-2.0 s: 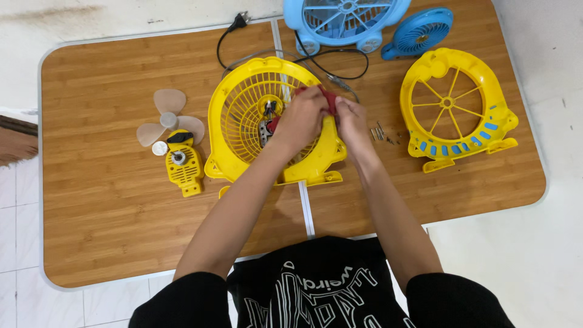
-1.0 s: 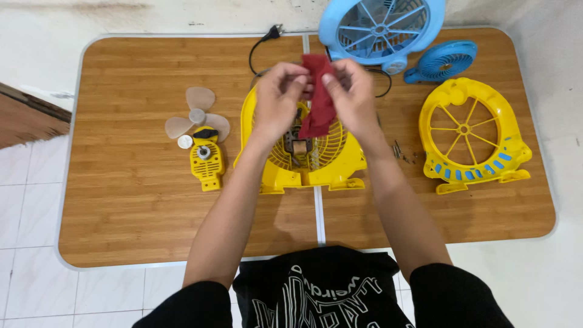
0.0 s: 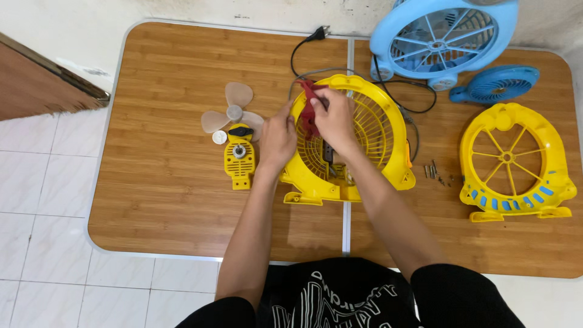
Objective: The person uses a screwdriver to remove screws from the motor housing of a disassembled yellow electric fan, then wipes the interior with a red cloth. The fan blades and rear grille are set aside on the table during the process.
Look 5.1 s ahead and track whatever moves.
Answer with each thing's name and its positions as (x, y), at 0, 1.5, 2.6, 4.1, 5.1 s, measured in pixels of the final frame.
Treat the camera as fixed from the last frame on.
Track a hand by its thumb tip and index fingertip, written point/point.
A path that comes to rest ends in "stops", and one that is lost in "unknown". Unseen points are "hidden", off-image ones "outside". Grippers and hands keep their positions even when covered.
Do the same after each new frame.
red cloth: (311, 108) (322, 87) (313, 99) (297, 95) (293, 121)
left hand: (290, 118)/(293, 99) (300, 118)/(300, 99) (298, 117)/(298, 99) (287, 139)/(284, 127) (284, 147)/(284, 133)
right hand: (312, 99)/(313, 95) (323, 99)/(321, 94) (312, 104)/(315, 95) (300, 109)/(301, 102) (298, 134)/(294, 129)

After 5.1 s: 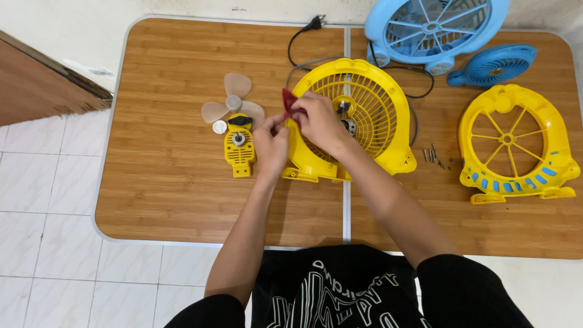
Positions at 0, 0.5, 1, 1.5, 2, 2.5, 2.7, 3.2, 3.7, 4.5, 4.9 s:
red cloth: (291, 101) (295, 87) (290, 134) (304, 85) (286, 133) (294, 109) (292, 104) (290, 144) (294, 128) (297, 151) (290, 122)
left hand: (283, 129)/(283, 116) (284, 131)/(285, 113) (277, 131)/(284, 114) (282, 131)/(286, 113) (268, 125)/(282, 115) (274, 124)/(285, 112) (272, 125)/(285, 114) (268, 123)/(282, 114) (282, 122)/(283, 112) (284, 112)/(282, 107) (283, 113)/(282, 108)
right hand: (296, 115)/(292, 109) (297, 102)/(296, 97) (301, 145)/(294, 141) (303, 93)/(302, 88) (300, 142)/(293, 139) (297, 122)/(295, 117) (294, 116)/(293, 110) (299, 158)/(297, 158) (301, 142)/(294, 139) (309, 164)/(305, 162) (294, 140)/(289, 136)

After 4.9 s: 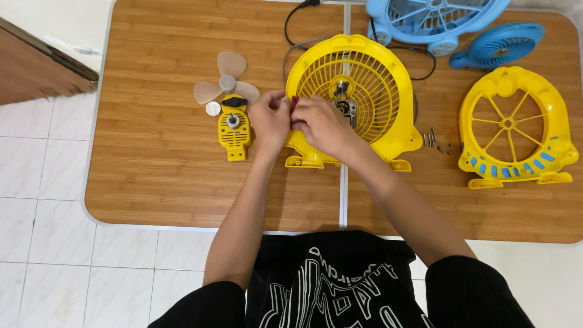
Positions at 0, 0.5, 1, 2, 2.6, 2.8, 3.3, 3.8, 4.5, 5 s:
red cloth: (294, 108) (317, 124) (382, 101) (390, 157) (416, 133) (416, 140) (397, 156) (415, 130) (414, 104) (400, 136)
left hand: (285, 98)/(285, 93) (287, 98)/(282, 92) (385, 115)/(380, 90) (368, 169)/(387, 164) (407, 141)/(414, 139) (406, 149)/(417, 144) (387, 168)/(395, 163) (412, 138)/(414, 134) (412, 108)/(410, 109) (393, 142)/(397, 141)
right hand: (297, 127)/(292, 122) (326, 134)/(323, 128) (390, 96)/(392, 90) (421, 140)/(412, 133) (443, 134)/(416, 125) (451, 137)/(419, 128) (420, 137)/(415, 129) (429, 137)/(418, 126) (430, 133)/(420, 123) (423, 135)/(420, 126)

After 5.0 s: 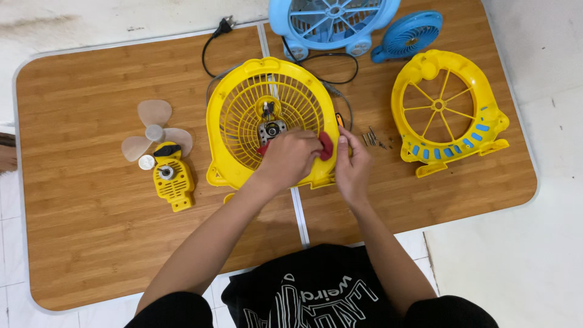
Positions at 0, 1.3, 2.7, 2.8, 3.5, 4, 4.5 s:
red cloth: (319, 146) (316, 131) (293, 65) (299, 67) (300, 69) (289, 79) (316, 109)
left hand: (314, 153)/(317, 152) (311, 139)/(314, 134) (291, 76)/(289, 62) (297, 80)/(295, 65) (300, 90)/(302, 74) (286, 83)/(281, 74) (311, 126)/(315, 118)
right hand: (342, 137)/(340, 129) (331, 105)/(325, 90) (330, 94)/(322, 84) (330, 92)/(322, 83) (327, 88)/(319, 78) (325, 97)/(321, 91) (328, 96)/(321, 93)

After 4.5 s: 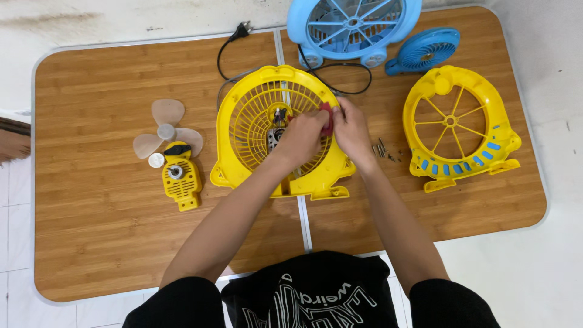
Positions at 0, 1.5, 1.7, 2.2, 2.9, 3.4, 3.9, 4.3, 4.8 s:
red cloth: (323, 119) (324, 130) (323, 136) (295, 133) (285, 145) (277, 159) (303, 129) (316, 150) (268, 124)
left hand: (317, 135)/(322, 128) (317, 139)/(317, 130) (321, 151)/(320, 147) (288, 141)/(289, 138) (282, 145)/(281, 145) (270, 168)/(269, 169) (297, 138)/(299, 136) (311, 154)/(313, 150) (268, 129)/(272, 127)
right hand: (336, 107)/(329, 103) (341, 126)/(342, 130) (341, 126)/(342, 131) (321, 136)/(325, 128) (311, 159)/(306, 151) (305, 155)/(304, 154) (316, 158)/(321, 149) (330, 151)/(331, 136) (291, 167)/(288, 132)

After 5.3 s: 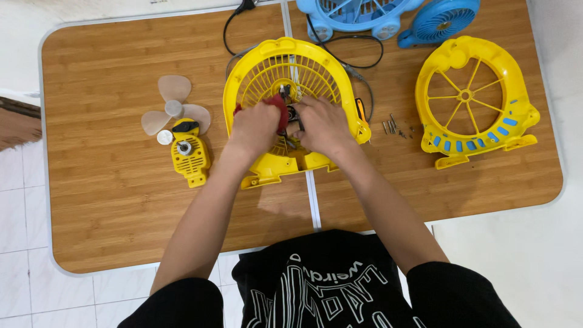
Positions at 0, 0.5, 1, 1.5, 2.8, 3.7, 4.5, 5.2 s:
red cloth: (275, 111) (267, 106) (289, 94) (283, 105) (88, 157) (102, 187) (143, 173) (143, 173)
yellow fan housing with motor: (291, 110) (293, 108) (296, 110) (294, 111) (263, 122) (263, 122) (287, 115) (290, 114)
metal motor rotor with shaft: (184, 148) (184, 148) (184, 148) (184, 148) (155, 155) (161, 139) (282, 106) (286, 113)
left hand: (270, 129)/(269, 121) (300, 123)/(301, 115) (280, 103)/(283, 101) (295, 129)/(284, 119) (99, 153)/(92, 148) (147, 154)/(115, 134) (284, 116)/(279, 101) (287, 118)/(285, 107)
right hand: (298, 137)/(297, 111) (304, 132)/(306, 97) (306, 135)/(297, 98) (307, 135)/(299, 113) (157, 155)/(146, 145) (160, 138)/(154, 134) (284, 104)/(280, 98) (289, 111)/(286, 106)

